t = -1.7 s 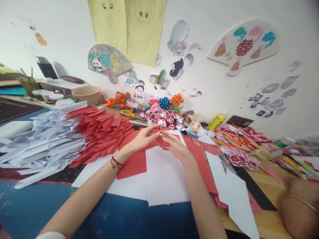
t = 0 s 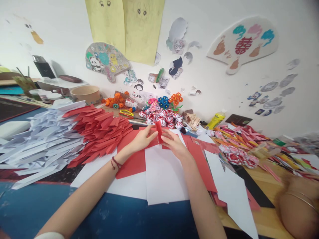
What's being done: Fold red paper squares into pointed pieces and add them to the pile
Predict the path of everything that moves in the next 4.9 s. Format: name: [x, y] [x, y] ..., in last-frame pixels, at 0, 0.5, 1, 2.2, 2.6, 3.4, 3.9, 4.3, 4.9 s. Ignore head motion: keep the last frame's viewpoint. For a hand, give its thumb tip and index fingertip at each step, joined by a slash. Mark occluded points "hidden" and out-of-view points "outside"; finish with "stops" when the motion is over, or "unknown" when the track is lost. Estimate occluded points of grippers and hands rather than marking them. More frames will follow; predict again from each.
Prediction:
red paper piece: [158, 132] [155, 135] [155, 141] [151, 151] [150, 151] [151, 145] [152, 143] [154, 140] [153, 136]
red paper piece: [160, 132] [167, 137] [167, 143] [163, 154] [163, 154] [163, 148] [164, 145] [166, 143] [165, 138]
left hand: [158, 133]/[158, 127] [156, 135]/[159, 130] [158, 133]/[157, 135] [160, 137]/[159, 139] [160, 136]/[160, 138] [159, 133]/[157, 135] [158, 131]/[156, 132] [159, 129]/[156, 131] [158, 125]/[147, 132]
right hand: [163, 137]/[161, 129] [165, 136]/[162, 131] [164, 135]/[162, 133] [162, 138]/[160, 141] [161, 138]/[160, 140] [164, 135]/[162, 135] [164, 135]/[162, 135] stops

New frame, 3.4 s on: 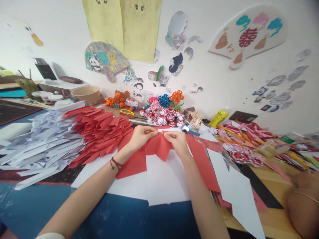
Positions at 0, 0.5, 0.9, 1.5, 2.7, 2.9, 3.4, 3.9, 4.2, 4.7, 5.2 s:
red paper piece: [152, 145] [152, 142] [154, 139] [153, 136] [156, 137] [154, 138] [154, 141] [155, 138] [156, 136] [155, 134] [155, 130]
red paper piece: [164, 147] [165, 144] [166, 142] [166, 137] [167, 139] [165, 140] [165, 142] [165, 137] [168, 136] [169, 135] [170, 130]
left hand: [159, 132]/[158, 134] [158, 130]/[157, 131] [159, 128]/[156, 130] [157, 124]/[147, 132] [155, 127]/[148, 134] [154, 128]/[146, 136] [154, 131]/[146, 137] [154, 128]/[150, 134] [156, 131]/[148, 138] [156, 131]/[149, 136] [158, 133]/[153, 139]

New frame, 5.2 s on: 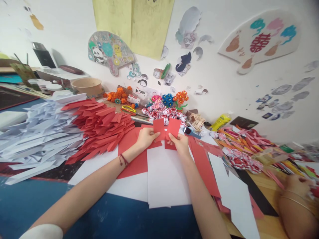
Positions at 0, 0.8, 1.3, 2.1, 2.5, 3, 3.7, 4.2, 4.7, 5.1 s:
red paper piece: [159, 130] [161, 131] [151, 136] [149, 134] [152, 135] [153, 134] [154, 134] [168, 131] [162, 132] [161, 133]
red paper piece: [173, 131] [169, 131] [153, 122] [148, 122] [151, 130] [152, 130] [154, 134] [169, 133] [162, 132] [163, 131]
left hand: [162, 133]/[156, 139] [160, 132]/[155, 138] [152, 121]/[148, 126] [146, 116]/[143, 123] [146, 129]/[144, 130] [146, 129]/[145, 130] [147, 129]/[146, 131] [148, 126]/[147, 131] [154, 125]/[153, 126] [155, 129]/[154, 128]
right hand: [169, 133]/[169, 137] [168, 133]/[166, 142] [171, 132]/[166, 135] [156, 139]/[161, 134] [156, 138]/[160, 133] [154, 131]/[158, 128] [157, 130]/[158, 126] [178, 126]/[179, 122] [169, 123]/[175, 119] [166, 123]/[171, 120]

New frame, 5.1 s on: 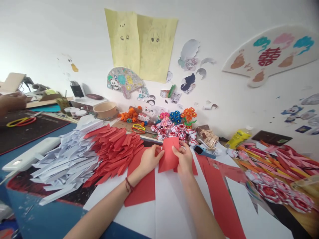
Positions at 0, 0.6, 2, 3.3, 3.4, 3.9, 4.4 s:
red paper piece: [168, 155] [168, 151] [156, 144] [167, 151] [167, 151] [167, 154] [165, 151]
red paper piece: [171, 151] [173, 147] [186, 147] [189, 187] stops
left hand: [163, 151]/[162, 149] [164, 150]/[162, 147] [152, 138]/[152, 138] unknown
right hand: [173, 146]/[179, 141] [175, 145]/[175, 139] [195, 148]/[194, 145] [162, 155]/[158, 151] [178, 149]/[174, 146] [175, 143]/[176, 139] [169, 146]/[170, 147]

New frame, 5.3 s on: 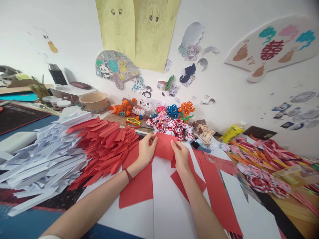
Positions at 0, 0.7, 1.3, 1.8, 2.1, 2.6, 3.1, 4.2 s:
left hand: [156, 138]/[158, 138] [156, 137]/[156, 137] [163, 141]/[166, 143] [167, 146]/[166, 140] [164, 142]/[163, 140] stops

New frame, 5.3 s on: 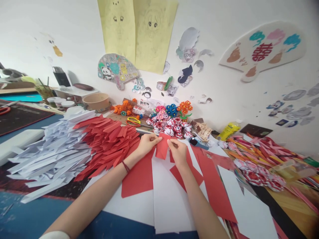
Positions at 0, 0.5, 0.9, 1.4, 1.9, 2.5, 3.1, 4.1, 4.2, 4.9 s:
red paper piece: [162, 146] [161, 145] [163, 145] [166, 144] [168, 143] [170, 143] [166, 141] [162, 153] [163, 153] [169, 146]
left hand: [162, 138]/[158, 144] [162, 141]/[156, 146] [163, 142]/[157, 147] [165, 144]/[160, 149] [165, 143]/[163, 149] [165, 146]/[162, 151] [160, 140]/[156, 148] [162, 145]/[162, 147] [162, 145]/[162, 148] [161, 138]/[162, 143]
right hand: [168, 140]/[167, 144] [168, 140]/[166, 143] [169, 140]/[168, 142] [174, 139]/[171, 142] [176, 139]/[173, 141] [177, 139]/[174, 141] [170, 139]/[171, 145] [167, 142]/[168, 146] [168, 141]/[169, 146] [179, 137]/[179, 142]

